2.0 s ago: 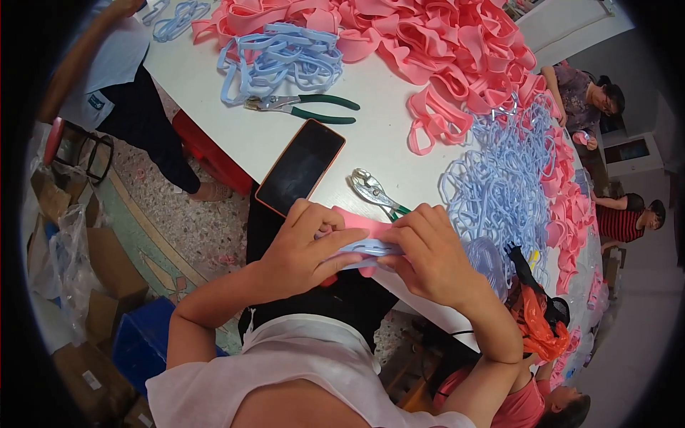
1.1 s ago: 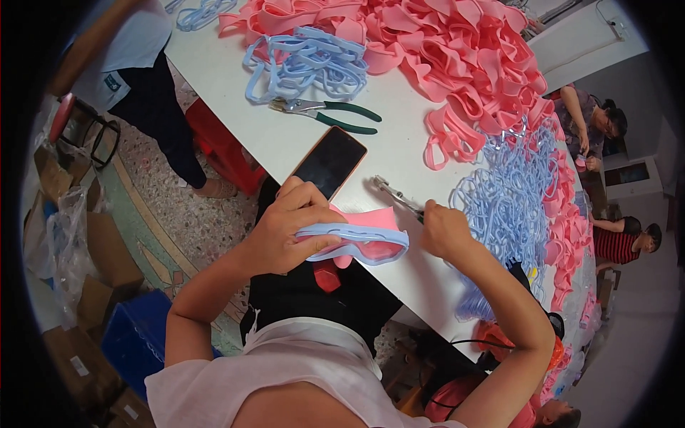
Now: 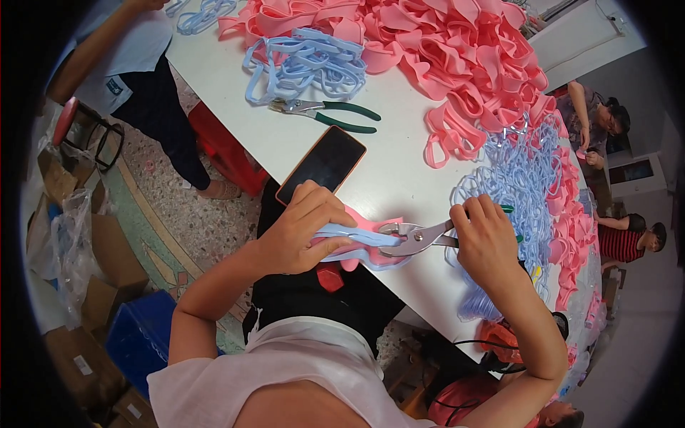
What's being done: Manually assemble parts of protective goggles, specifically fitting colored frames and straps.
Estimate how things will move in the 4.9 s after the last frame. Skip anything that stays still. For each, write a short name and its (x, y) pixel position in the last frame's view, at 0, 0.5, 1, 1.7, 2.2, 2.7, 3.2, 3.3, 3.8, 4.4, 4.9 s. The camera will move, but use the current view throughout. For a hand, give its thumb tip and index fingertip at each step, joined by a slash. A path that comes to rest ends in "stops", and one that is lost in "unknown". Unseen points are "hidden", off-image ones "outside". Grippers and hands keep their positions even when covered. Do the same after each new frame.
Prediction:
pink goggles with blue rim: (355, 242) (358, 242) (355, 239) (364, 238) (354, 212) (377, 218) (382, 247) (381, 249) (386, 254) (385, 222) (358, 234)
green-handled pliers: (440, 234) (428, 231) (443, 231) (455, 224) (440, 211) (415, 207) (415, 207) (415, 207) (415, 207) (415, 207) (411, 213)
left hand: (345, 243)/(350, 223) (352, 249)/(357, 232) (337, 238)/(340, 222) (351, 240)/(351, 219) (340, 198)/(335, 191) (353, 218)/(342, 205) (382, 251)/(390, 226) (384, 250)/(391, 227) (385, 227)/(387, 212) (366, 194)/(361, 186) (346, 189)/(344, 186)
right hand: (457, 225)/(460, 219) (443, 225)/(447, 218) (459, 220)/(464, 217) (471, 212)/(478, 212) (444, 227)/(456, 226) (406, 220)/(411, 202) (397, 250)/(397, 233) (396, 252)/(397, 235) (396, 228)/(400, 215) (434, 243)/(448, 222) (420, 246)/(430, 225)

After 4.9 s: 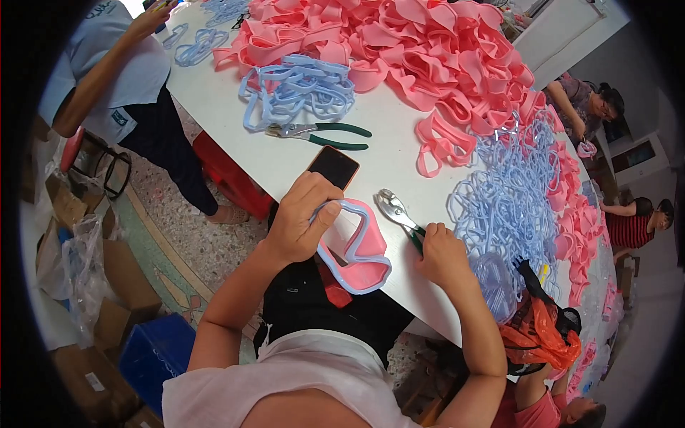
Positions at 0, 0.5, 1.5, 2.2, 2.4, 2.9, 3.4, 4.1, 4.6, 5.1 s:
pink goggles with blue rim: (352, 245) (320, 253) (320, 277) (323, 233) (331, 234) (353, 245) (366, 230) (387, 225) (383, 233) (377, 203)
green-handled pliers: (409, 224) (417, 230) (408, 243) (416, 231) (409, 222) (405, 216) (405, 216) (405, 216) (405, 216) hidden
left hand: (337, 204)/(336, 201) (320, 207)/(320, 206) (346, 245)/(342, 239) (310, 191)/(311, 187) (307, 195)/(312, 191) (327, 209)/(335, 203) (337, 206)/(339, 196) (372, 237)/(376, 220) (370, 252)/(371, 235) (381, 237)/(389, 220)
right hand: (421, 255)/(429, 234) (439, 251)/(429, 226) (439, 235)/(438, 229) (435, 254)/(441, 239) (413, 244)/(430, 232) (371, 259)/(381, 249) (391, 224)/(402, 208) (384, 241)/(392, 224) (399, 256)/(401, 240) (400, 233)/(405, 223)

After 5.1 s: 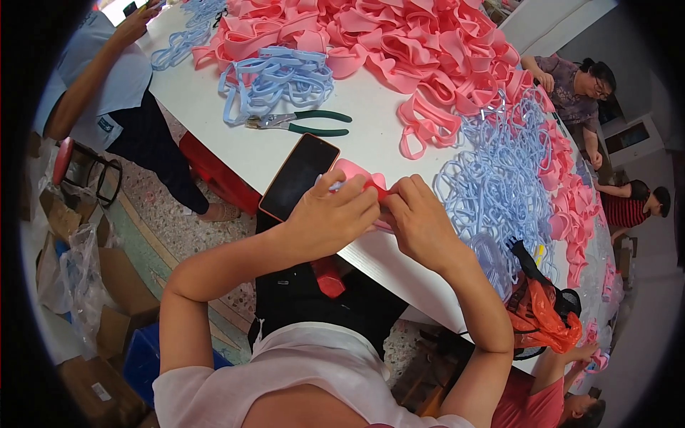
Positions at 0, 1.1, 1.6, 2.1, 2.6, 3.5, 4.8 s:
pink goggles with blue rim: (359, 187) (322, 179) (290, 178) (291, 181) (295, 179) (301, 180) (307, 182)
green-handled pliers: hidden (394, 205) (405, 199) (400, 197) (401, 196) (406, 202) (410, 189)
left hand: (365, 222)/(371, 204) (312, 194)/(308, 179) (284, 194)/(279, 178) (287, 198)/(285, 184) (292, 199)/(289, 183) (296, 202)/(298, 186) (303, 197)/(298, 184)
right hand: (384, 217)/(389, 206) (402, 213)/(417, 192) (426, 219)/(427, 206) (434, 205)/(419, 182) (437, 199)/(431, 184) (438, 198)/(439, 192) (446, 190)/(446, 184)

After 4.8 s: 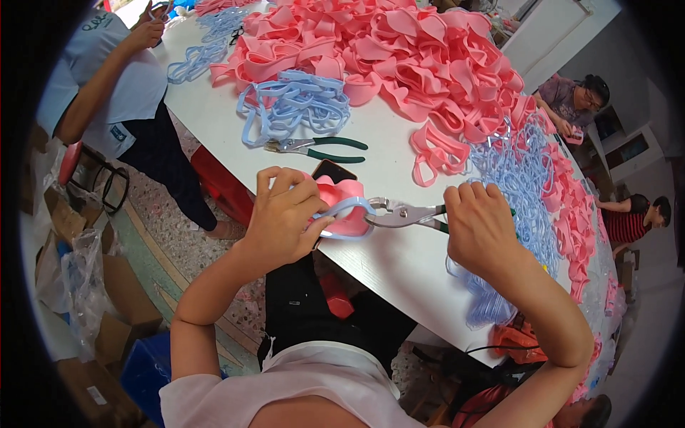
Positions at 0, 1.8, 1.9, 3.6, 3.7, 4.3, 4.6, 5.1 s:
pink goggles with blue rim: (330, 208) (335, 207) (335, 206) (335, 174) (333, 174) (344, 200) (342, 208) (356, 227)
green-handled pliers: (427, 216) (430, 203) (430, 205) (422, 208) (426, 203) (441, 216) (443, 219) (418, 236)
left hand: (325, 222)/(322, 209) (329, 220)/(323, 206) (330, 219)/(323, 206) (331, 185)/(319, 180) (329, 185)/(318, 180) (331, 205)/(319, 169) (316, 199)/(313, 180) (347, 217)/(352, 198)
right hand: (458, 217)/(459, 211) (467, 205)/(464, 196) (465, 206)/(464, 198) (427, 231)/(431, 215) (434, 227)/(440, 209) (459, 224)/(459, 217) (461, 235)/(459, 213) (442, 239)/(441, 230)

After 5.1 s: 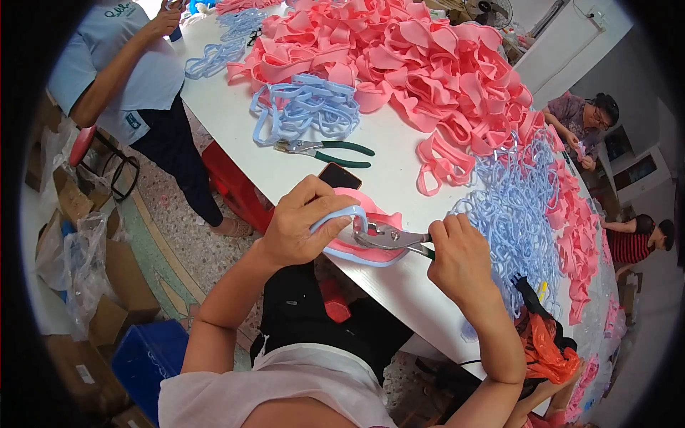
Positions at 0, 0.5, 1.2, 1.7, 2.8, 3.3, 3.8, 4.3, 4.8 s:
pink goggles with blue rim: (353, 228) (328, 212) (381, 277) (401, 239) (410, 222) (407, 224) (402, 226) (410, 227) (418, 223)
left hand: (346, 217)/(351, 199) (316, 180)/(320, 168) (387, 239)/(402, 227) (388, 254)/(378, 221) (407, 259)/(408, 243) (400, 254)/(400, 247) (394, 258)/(397, 252) (398, 290)/(408, 276) (381, 208)/(377, 179)
right hand: (440, 247)/(439, 238) (415, 258)/(433, 253) (419, 268)/(386, 249) (430, 262)/(412, 233) (430, 257)/(449, 239) (418, 265)/(445, 247) (411, 268)/(436, 249) (434, 265)/(450, 248) (451, 252)/(458, 236)

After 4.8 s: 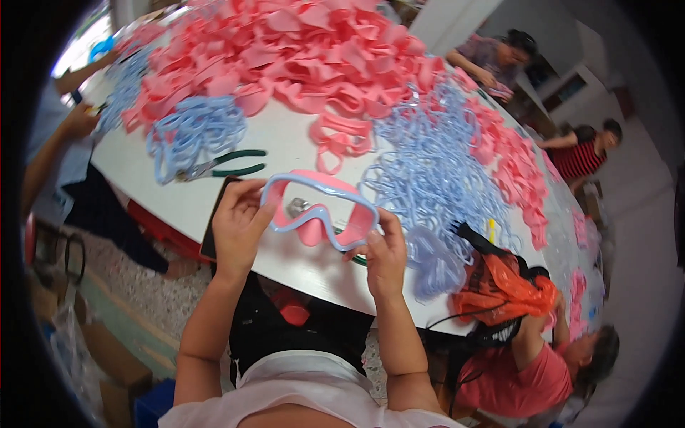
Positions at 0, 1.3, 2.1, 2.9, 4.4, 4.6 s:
pink silicone goggle skirt: (342, 134) (335, 119) (246, 236) (234, 240) (264, 247) (268, 248)
light blue goggle frame: hidden hidden hidden (232, 125) (269, 240) (272, 242)
left hand: (276, 207)/(264, 180) (227, 241)/(233, 237) (225, 250)/(237, 231) (211, 254)/(221, 235) (220, 256)/(227, 230) (233, 261)/(235, 238)
right hand: (364, 226)/(369, 207) (354, 130)/(352, 125) (250, 162)/(250, 152) (259, 153)/(256, 140) (300, 235)/(297, 215) (308, 229)/(304, 207)

